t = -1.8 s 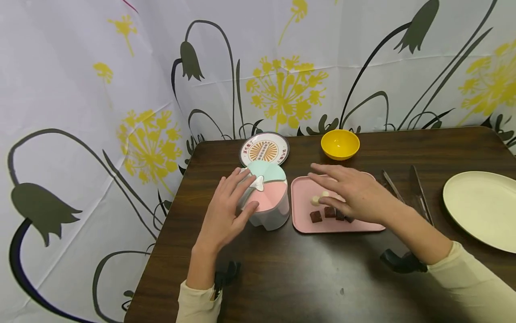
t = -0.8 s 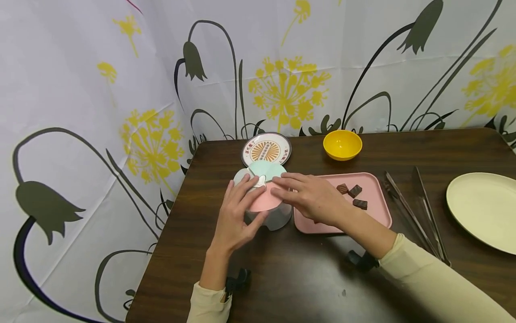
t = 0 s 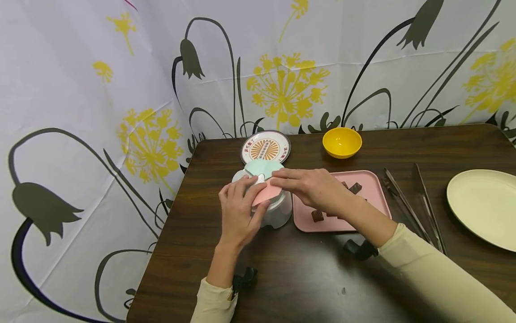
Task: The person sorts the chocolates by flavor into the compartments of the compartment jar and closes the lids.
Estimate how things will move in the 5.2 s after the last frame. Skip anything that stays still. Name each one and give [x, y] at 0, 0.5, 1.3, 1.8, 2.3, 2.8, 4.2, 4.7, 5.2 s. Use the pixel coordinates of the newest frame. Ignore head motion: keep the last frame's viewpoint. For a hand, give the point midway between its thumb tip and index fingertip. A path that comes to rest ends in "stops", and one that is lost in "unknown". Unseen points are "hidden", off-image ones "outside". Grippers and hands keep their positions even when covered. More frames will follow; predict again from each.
pink jar lid: [268, 193] [269, 186] [263, 179] stops
metal tongs: [418, 210] [418, 210] [418, 210] [418, 210] [418, 210] [418, 210] [418, 203] [418, 202] [418, 196]
left hand: [257, 193] [255, 189] [250, 183] stops
right hand: [269, 186] [268, 177] [268, 167] [267, 166] [269, 168] [321, 174] [404, 205] [407, 206] [410, 200]

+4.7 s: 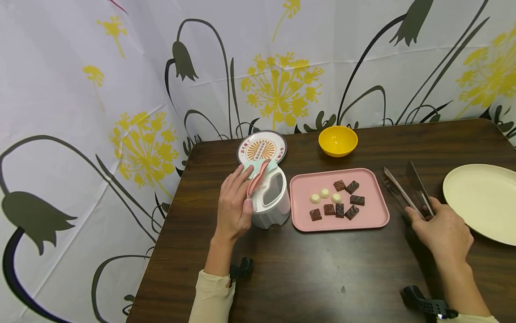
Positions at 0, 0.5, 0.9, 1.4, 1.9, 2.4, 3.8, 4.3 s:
metal tongs: [414, 199] [414, 193] [391, 191] [376, 194] [376, 192] [384, 193] [378, 189] [352, 186]
dark chocolate piece: [352, 188] [352, 188] [352, 188] [352, 188] [352, 188] [360, 181] [355, 174] [324, 173]
right hand: [403, 203] [407, 197] [385, 198] [371, 201] [371, 198] [380, 199] [375, 194] [354, 194]

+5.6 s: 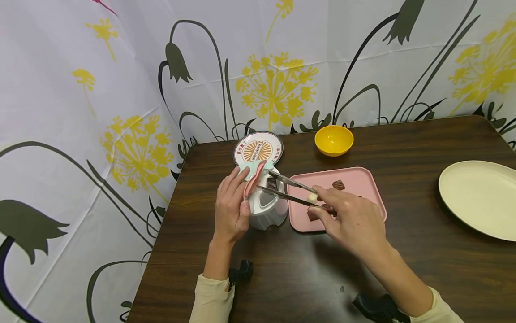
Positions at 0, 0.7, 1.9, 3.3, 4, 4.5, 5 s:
metal tongs: [296, 191] [297, 188] [377, 199] [381, 201] [379, 191] [360, 185] [320, 184]
dark chocolate piece: [354, 200] [354, 200] [354, 200] [361, 194] [357, 181] [340, 176] [298, 177]
right hand: [300, 199] [304, 197] [375, 205] [382, 208] [380, 198] [366, 195] [333, 192]

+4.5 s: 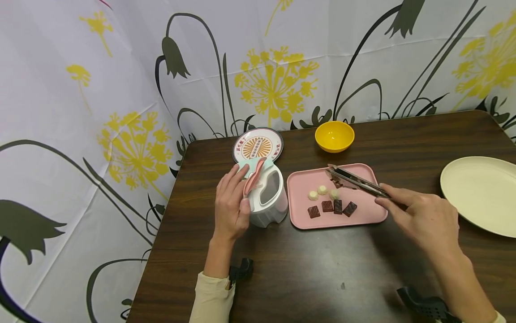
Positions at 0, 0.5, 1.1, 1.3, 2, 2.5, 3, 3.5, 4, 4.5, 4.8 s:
metal tongs: [361, 183] [320, 182] [294, 186] [294, 185] [293, 189] [294, 187] [345, 168] [376, 195] [374, 209] stops
dark chocolate piece: [341, 173] [299, 175] [272, 180] [273, 179] [271, 180] hidden hidden hidden hidden hidden hidden
right hand: [367, 193] [334, 190] [303, 192] [302, 191] [299, 197] [301, 196] [347, 181] [378, 201] [375, 217] stops

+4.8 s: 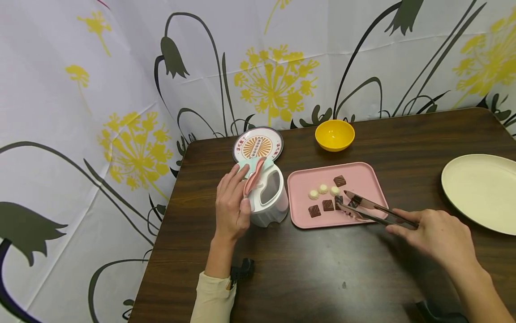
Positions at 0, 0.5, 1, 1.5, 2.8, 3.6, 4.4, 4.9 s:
metal tongs: [374, 211] [377, 210] [381, 201] [364, 189] [297, 185] [297, 186] [341, 175] [366, 195]
dark chocolate piece: [355, 202] [356, 201] [356, 191] [336, 178] [274, 179] hidden hidden hidden
right hand: [377, 218] [381, 216] [385, 207] [369, 199] [309, 191] [306, 192] [348, 182] [369, 198]

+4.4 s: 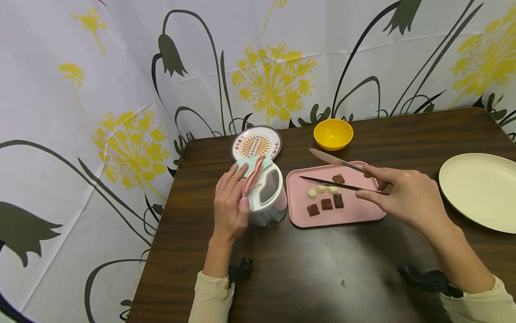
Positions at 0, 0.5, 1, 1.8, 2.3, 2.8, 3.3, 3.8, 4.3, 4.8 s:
metal tongs: [340, 174] [365, 194] [365, 203] [366, 201] [368, 196] [348, 191] [320, 189] [302, 187] stops
dark chocolate piece: [338, 201] [338, 201] [338, 201] [337, 199] [341, 193] [317, 189] [288, 183] [273, 181] [272, 180] hidden
right hand: [348, 180] [368, 196] [369, 204] [367, 203] [373, 200] [361, 197] [331, 193] [314, 193] stops

